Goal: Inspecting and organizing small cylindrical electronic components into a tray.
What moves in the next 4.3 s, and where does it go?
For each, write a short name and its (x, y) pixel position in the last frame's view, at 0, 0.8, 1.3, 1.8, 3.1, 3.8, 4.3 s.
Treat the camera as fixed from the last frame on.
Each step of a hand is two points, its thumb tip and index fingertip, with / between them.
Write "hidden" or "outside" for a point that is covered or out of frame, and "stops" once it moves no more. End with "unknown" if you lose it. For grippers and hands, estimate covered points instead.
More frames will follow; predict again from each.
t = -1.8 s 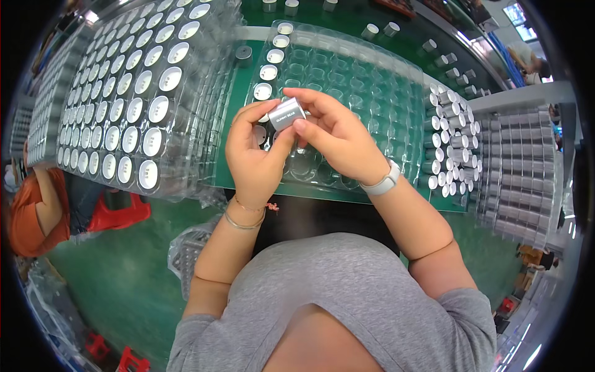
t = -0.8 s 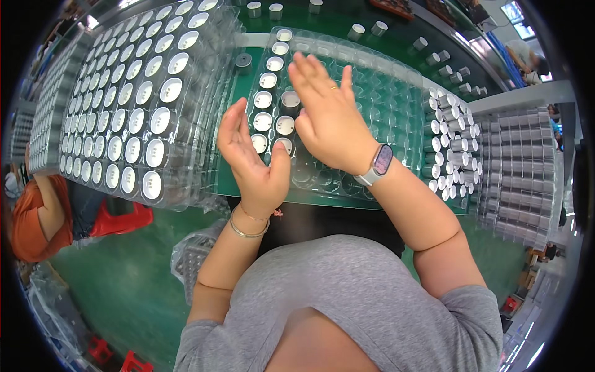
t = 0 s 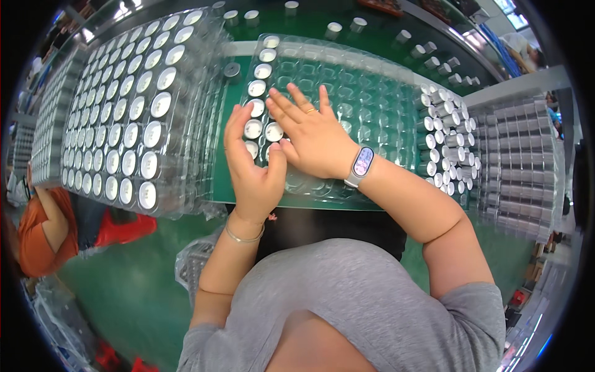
silver cylinder with white cap: (403, 37) (403, 37) (396, 16) (406, 135) (377, 148) (395, 138) (389, 139)
silver cylinder with white cap: (417, 51) hidden hidden (403, 167) (372, 180) (371, 169) (351, 139)
left hand: (274, 147)/(247, 110) (307, 145)/(287, 106) (310, 143)/(292, 102) (296, 149)/(287, 116) (356, 179)/(351, 130) (354, 185)/(359, 156) (339, 152)/(337, 121)
right hand: (287, 139)/(272, 100) (394, 48)/(393, 22) (378, 18)/(376, 10) (397, 114)/(357, 111) (364, 150)/(359, 137) (387, 141)/(366, 129) (370, 146)/(368, 127)

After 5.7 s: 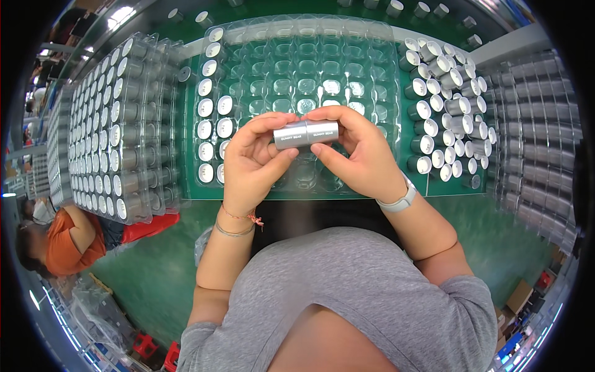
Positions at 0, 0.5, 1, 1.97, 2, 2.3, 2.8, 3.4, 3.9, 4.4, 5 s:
left hand: (292, 153)/(284, 118) (294, 153)/(286, 121) (293, 153)/(285, 122) (294, 149)/(283, 120) (292, 149)/(282, 123) (290, 150)/(283, 127) (294, 154)/(287, 131) (300, 153)/(286, 115) (301, 154)/(295, 123) (301, 159)/(296, 126) (301, 159)/(294, 129)
right hand: (317, 148)/(309, 118) (316, 150)/(309, 118) (318, 149)/(309, 120) (323, 140)/(316, 114) (324, 139)/(317, 114) (320, 139)/(320, 112) (319, 140)/(314, 113) (318, 146)/(316, 113) (316, 150)/(319, 94) (315, 153)/(312, 103) (315, 154)/(309, 110)

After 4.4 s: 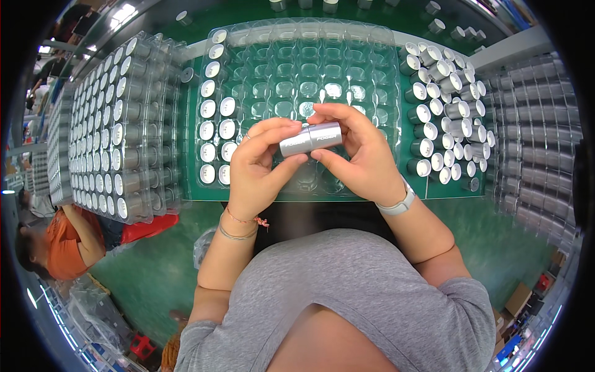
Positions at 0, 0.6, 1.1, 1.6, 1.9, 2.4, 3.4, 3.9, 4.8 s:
silver cylinder with white cap: (325, 135) (325, 136) (325, 138) (325, 138) (328, 137) (335, 126) (331, 130) (289, 94) (233, 73)
silver cylinder with white cap: (296, 143) (295, 144) (295, 144) (295, 143) (298, 141) (286, 135) (297, 147) (218, 127) (261, 132)
left hand: (303, 162)/(298, 128) (302, 161)/(296, 131) (302, 160)/(296, 129) (302, 160)/(296, 129) (303, 158)/(291, 121) (293, 146)/(284, 107) (306, 162)/(286, 125) (231, 138)/(211, 117) (276, 138)/(252, 100)
right hand: (316, 155)/(314, 106) (316, 156)/(312, 113) (317, 156)/(311, 115) (319, 156)/(313, 120) (320, 155)/(315, 120) (328, 136)/(321, 113) (332, 130)/(328, 111) (308, 69)/(285, 92) (246, 76)/(220, 61)

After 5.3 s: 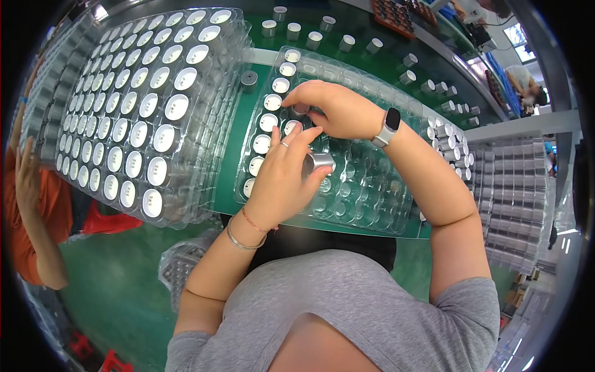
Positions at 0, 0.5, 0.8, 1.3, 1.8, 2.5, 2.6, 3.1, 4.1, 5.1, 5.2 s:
silver cylinder with white cap: (319, 164) (292, 144) (295, 141) (303, 135) (301, 91) (307, 93) stops
silver cylinder with white cap: (409, 60) (409, 60) (409, 60) (409, 60) (409, 60) hidden hidden hidden (358, 191) (368, 158) (367, 159)
silver cylinder with white cap: (375, 45) (375, 45) (375, 45) (375, 45) (375, 45) (375, 45) (375, 45) (340, 26) (356, 165) (341, 159) (340, 159)
left hand: (326, 171)/(318, 131) (298, 153)/(254, 115) (302, 153)/(258, 111) (301, 156)/(289, 128) (300, 155)/(294, 136) (301, 159)/(303, 141) (301, 158)/(303, 140) (305, 156)/(305, 139) (346, 170)/(349, 151) (341, 171)/(335, 144) (341, 171)/(335, 144)
right hand: (314, 111)/(289, 102) (330, 121)/(288, 98) (307, 142)/(285, 114) (316, 142)/(301, 116) (302, 104)/(295, 85) (377, 50)/(374, 33) (375, 50)/(369, 33) (342, 34)/(337, 23) (360, 172)/(347, 157) (361, 170)/(363, 145) (361, 170)/(363, 146)

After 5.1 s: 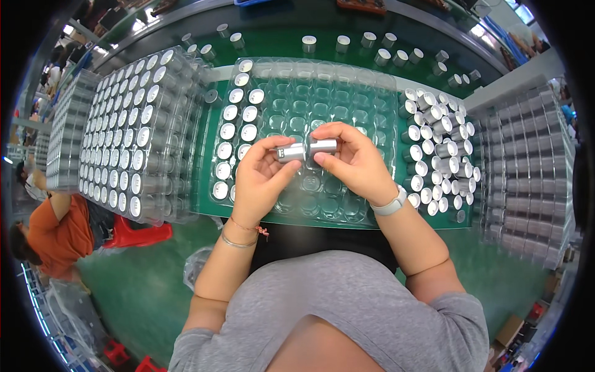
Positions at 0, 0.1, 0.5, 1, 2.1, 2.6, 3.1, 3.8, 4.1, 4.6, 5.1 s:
silver cylinder with white cap: (291, 153) (290, 152) (293, 154) (291, 156) (294, 154) (295, 155) (286, 167) (289, 155) (291, 155) (295, 159) (295, 159)
right hand: (317, 160)/(315, 134) (317, 160)/(315, 135) (317, 165)/(312, 141) (317, 166)/(311, 147) (316, 166)/(312, 134) (318, 167)/(312, 136) (319, 160)/(311, 139) (315, 168)/(305, 145) (316, 165)/(312, 137) stops

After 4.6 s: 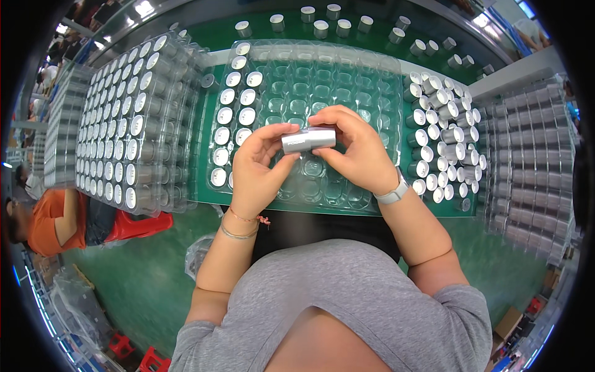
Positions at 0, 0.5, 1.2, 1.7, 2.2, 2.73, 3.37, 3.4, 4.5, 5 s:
silver cylinder with white cap: (322, 137) (322, 139) (322, 139) (329, 135) (310, 83) (258, 58) (259, 63) stops
silver cylinder with white cap: (296, 141) (296, 142) (295, 142) (290, 139) (285, 145) (286, 151) (241, 131) (241, 133) (251, 44) (251, 44)
silver cylinder with white cap: (417, 46) (417, 46) (417, 46) (417, 46) (417, 46) (417, 46) (417, 46) (417, 46) hidden (361, 33)
right hand: (321, 151)/(312, 122) (322, 151)/(310, 121) (322, 151)/(310, 124) (333, 116)/(319, 123) (310, 93)/(307, 69) (257, 69)/(255, 48) (265, 117)/(248, 106) (267, 129)/(246, 115) (326, 12)/outside (360, 39)/(354, 26)

